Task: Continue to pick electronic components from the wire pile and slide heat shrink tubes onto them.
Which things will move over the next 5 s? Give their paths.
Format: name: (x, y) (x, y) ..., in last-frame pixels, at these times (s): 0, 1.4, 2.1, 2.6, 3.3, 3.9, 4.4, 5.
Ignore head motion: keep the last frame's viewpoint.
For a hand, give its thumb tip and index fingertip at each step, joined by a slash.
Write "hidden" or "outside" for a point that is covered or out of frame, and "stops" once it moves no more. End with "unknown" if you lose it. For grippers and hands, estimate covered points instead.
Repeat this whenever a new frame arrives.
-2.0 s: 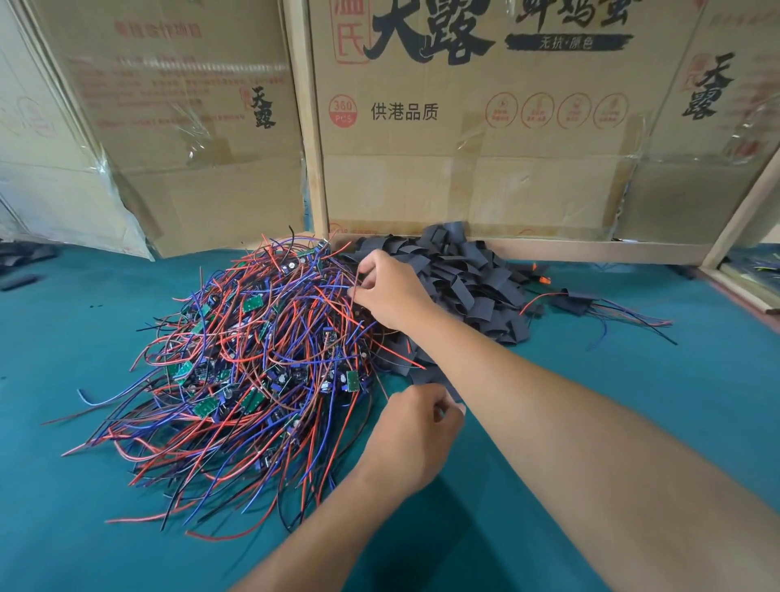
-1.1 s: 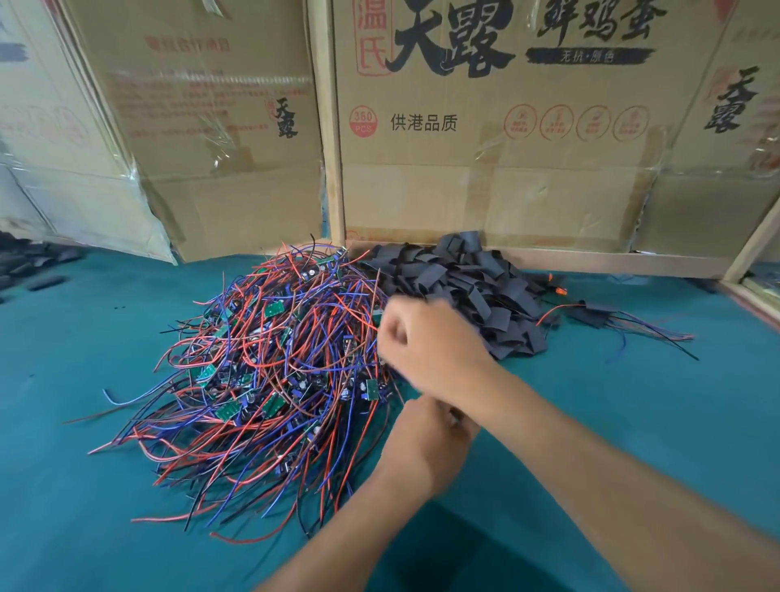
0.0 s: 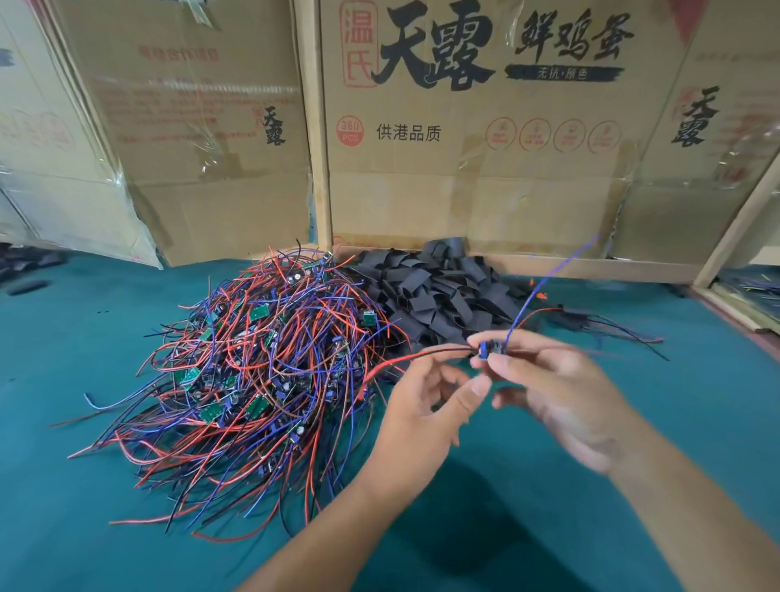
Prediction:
small circuit board with red, black and blue wires: (490, 349) (436, 356) (469, 422) (472, 431) (420, 467) (466, 397) (459, 399) (457, 397)
black heat shrink tube: hidden (463, 381) (535, 379) (529, 401) (531, 410) (529, 418) (532, 412) (528, 380)
left hand: (488, 382)/(479, 361) (437, 346)/(446, 351) (483, 405)/(496, 430) (497, 399)/(492, 429) (458, 446)/(445, 479) (504, 369)/(494, 404) (490, 382)/(486, 407) (482, 388)/(481, 409)
right hand: (494, 362)/(469, 347) (440, 391)/(456, 385) (529, 361)/(517, 357) (516, 374)/(510, 380) (508, 370)/(490, 387) (498, 375)/(494, 397) (505, 380)/(493, 385) (527, 372)/(503, 357)

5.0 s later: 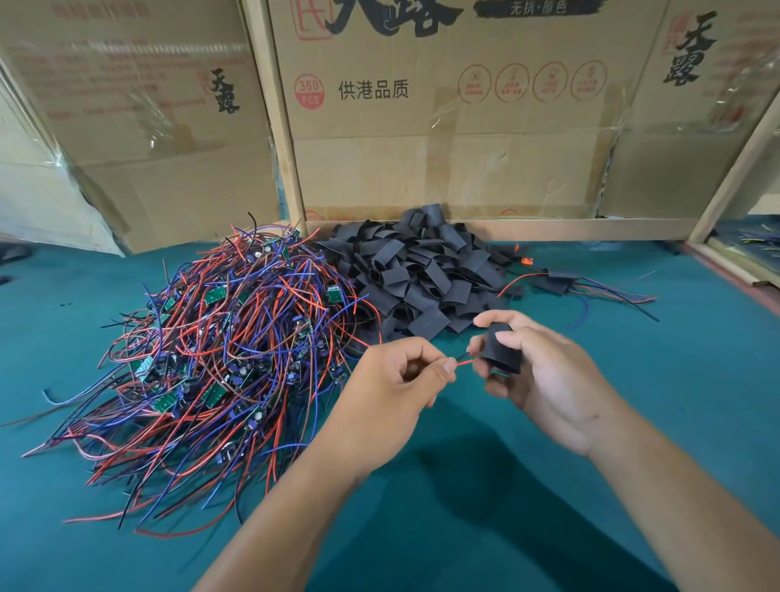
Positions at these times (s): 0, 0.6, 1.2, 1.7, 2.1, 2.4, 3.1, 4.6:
small circuit board with red, black and blue wires: (420, 372) (428, 379) (421, 375) (413, 373) (426, 377) (428, 401) (401, 420) (417, 384)
black heat shrink tube: (502, 349) (485, 358) (484, 354) (486, 347) (477, 355) (463, 368) (477, 352) (448, 364)
left hand: (446, 361)/(445, 383) (455, 367)/(454, 392) (451, 361)/(447, 385) (442, 353)/(446, 377) (423, 359)/(436, 370) (417, 374)/(436, 353) (414, 437)/(400, 421) (435, 397)/(416, 394)
right hand: (499, 341)/(472, 327) (481, 340)/(466, 343) (486, 336)/(468, 342) (486, 351)/(466, 339) (472, 363)/(458, 348) (452, 381)/(445, 365) (466, 368)/(465, 346) (448, 375)/(436, 347)

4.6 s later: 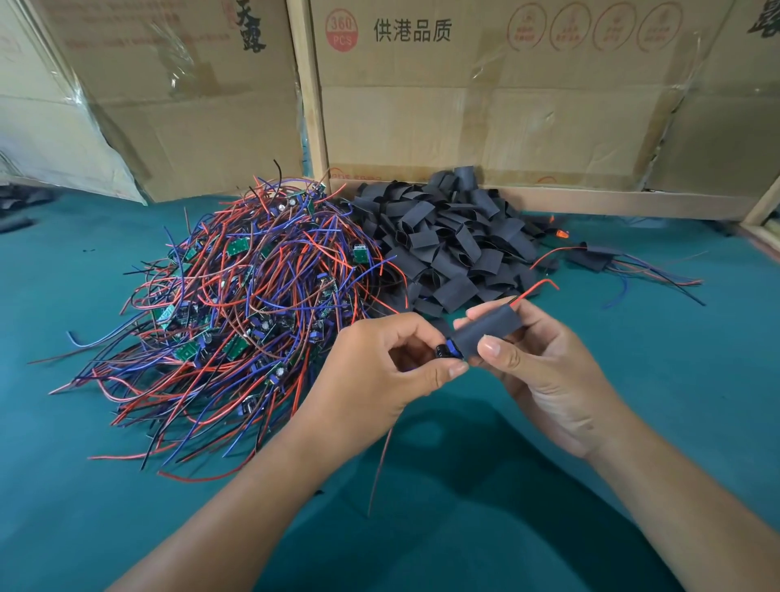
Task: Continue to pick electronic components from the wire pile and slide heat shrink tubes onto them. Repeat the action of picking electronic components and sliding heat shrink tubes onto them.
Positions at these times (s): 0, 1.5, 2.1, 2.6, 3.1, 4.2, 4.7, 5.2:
small circuit board with red, black and blue wires: (448, 350) (456, 345) (460, 344) (453, 350) (498, 326) (592, 230) stops
black heat shrink tube: (486, 331) (475, 336) (471, 335) (460, 346) (505, 318) (592, 229) stops
small circuit board with red, black and blue wires: (360, 255) (360, 255) (360, 255) (360, 255) (360, 255) (357, 244) (375, 210) (468, 334)
left hand: (467, 365)/(446, 361) (443, 359)/(438, 360) (443, 354)/(437, 357) (454, 373)/(447, 342) (474, 373)/(458, 365) (443, 356)/(431, 379) (438, 349)/(429, 373) (452, 333)/(463, 346)
right hand: (487, 342)/(471, 312) (477, 338)/(458, 318) (473, 334)/(449, 329) (455, 348)/(437, 349) (495, 317)/(487, 324) (356, 246)/(354, 241) (364, 217)/(372, 218) (450, 346)/(447, 325)

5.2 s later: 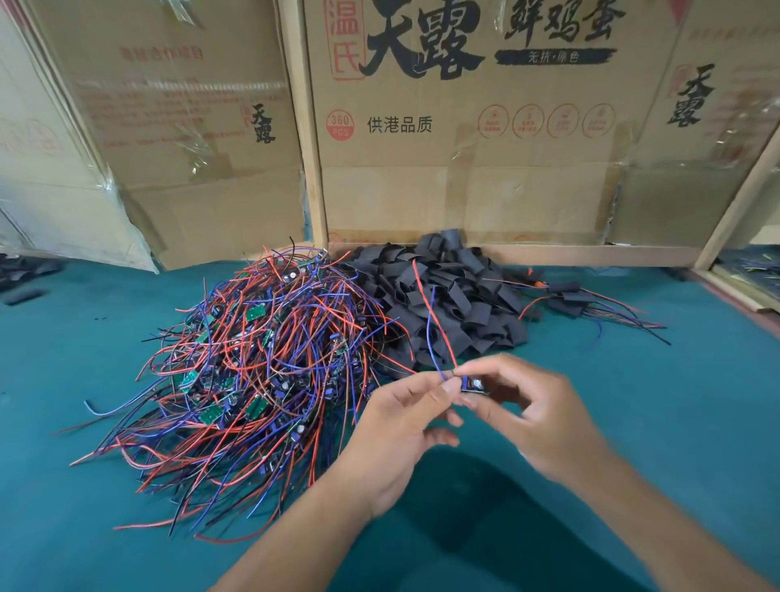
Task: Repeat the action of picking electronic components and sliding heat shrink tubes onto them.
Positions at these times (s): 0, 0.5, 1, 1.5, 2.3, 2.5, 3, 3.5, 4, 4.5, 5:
small circuit board with red, black and blue wires: (472, 385) (506, 361) (480, 398) (475, 392) (465, 405) (468, 407) (457, 389) (444, 392) (448, 381) (444, 408) (434, 404)
black heat shrink tube: hidden hidden hidden hidden hidden hidden hidden hidden (482, 315) (495, 392) (496, 409)
left hand: (458, 385)/(467, 395) (464, 386)/(461, 411) (490, 415)/(483, 418) (476, 404)/(485, 405) (469, 425)/(464, 397) (472, 427)/(464, 398) (453, 393)/(444, 381) (438, 386)/(434, 383) (450, 377)/(457, 365) (442, 397)/(459, 397) (439, 386)/(445, 393)
right hand: (457, 396)/(453, 378) (505, 370)/(504, 360) (475, 406)/(469, 379) (479, 399)/(476, 379) (469, 402)/(465, 392) (476, 402)/(460, 378) (490, 392)/(484, 387) (597, 338)/(597, 343) (468, 325)/(482, 300) (484, 416)/(487, 372) (470, 405)/(519, 405)

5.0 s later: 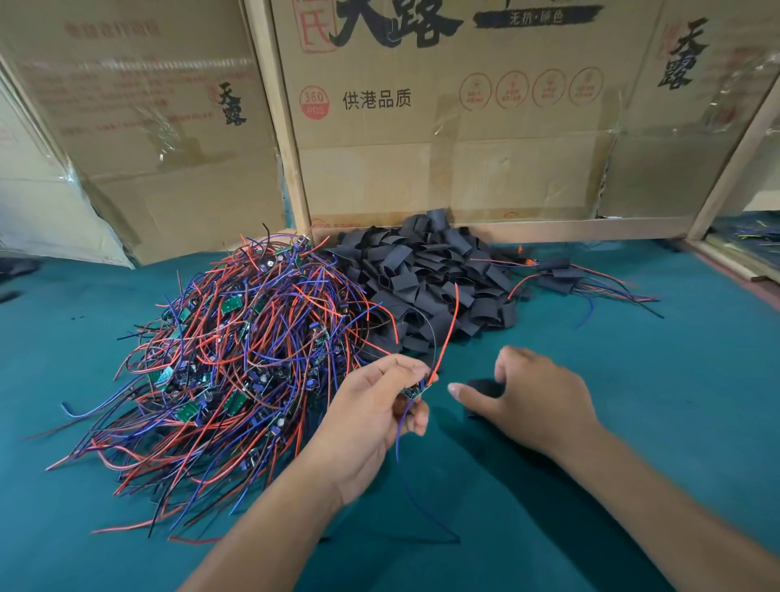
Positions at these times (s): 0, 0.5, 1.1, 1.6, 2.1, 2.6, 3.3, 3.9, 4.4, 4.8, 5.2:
small circuit board with red, black and blue wires: (414, 391) (414, 393) (419, 408) (422, 397) (414, 395) (415, 400) (410, 389) (410, 374) stops
black heat shrink tube: (484, 392) (491, 388) (492, 360) (486, 392) (513, 350) (484, 376) (509, 357) (527, 323) (522, 325) stops
left hand: (421, 372)/(427, 379) (421, 371)/(423, 380) (430, 389)/(436, 389) (435, 387)/(441, 384) (429, 387)/(435, 387) (444, 391)/(441, 412) (432, 379)/(432, 393) (423, 364)/(419, 373) (431, 368)/(429, 374) (431, 370)/(432, 380) (431, 372)/(432, 380)
right hand: (457, 389)/(508, 386) (474, 398)/(490, 386) (498, 351)/(469, 349) (491, 380)/(451, 369) (519, 332)/(480, 334) (485, 365)/(450, 362) (512, 350)/(479, 341) (537, 327)/(512, 305) (551, 326)/(528, 332) (549, 326)/(516, 320) (546, 325)/(510, 318)

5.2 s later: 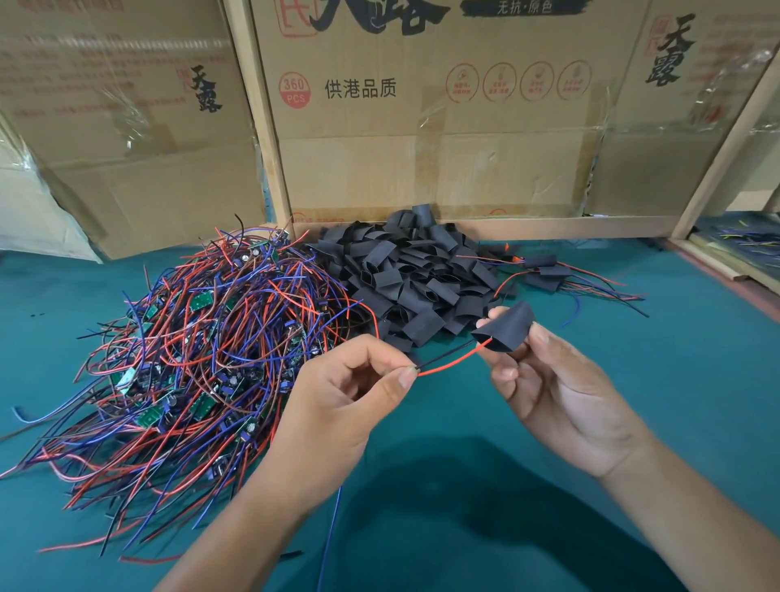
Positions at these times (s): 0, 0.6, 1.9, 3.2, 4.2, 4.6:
small circuit board with red, black and blue wires: (392, 378) (404, 391) (427, 412) (429, 377) (442, 392) (447, 391)
black heat shrink tube: (506, 328) (459, 357) (479, 383) (474, 374) (458, 387) (458, 387)
left hand: (410, 374)/(411, 382) (420, 387)/(424, 383) (431, 417)/(422, 415) (419, 389)/(419, 379) (432, 402)/(422, 396) (430, 403)/(423, 400)
right hand: (532, 324)/(495, 317) (470, 364)/(447, 346) (450, 382)/(446, 370) (475, 385)/(448, 368) (459, 401)/(434, 377) (458, 401)/(433, 373)

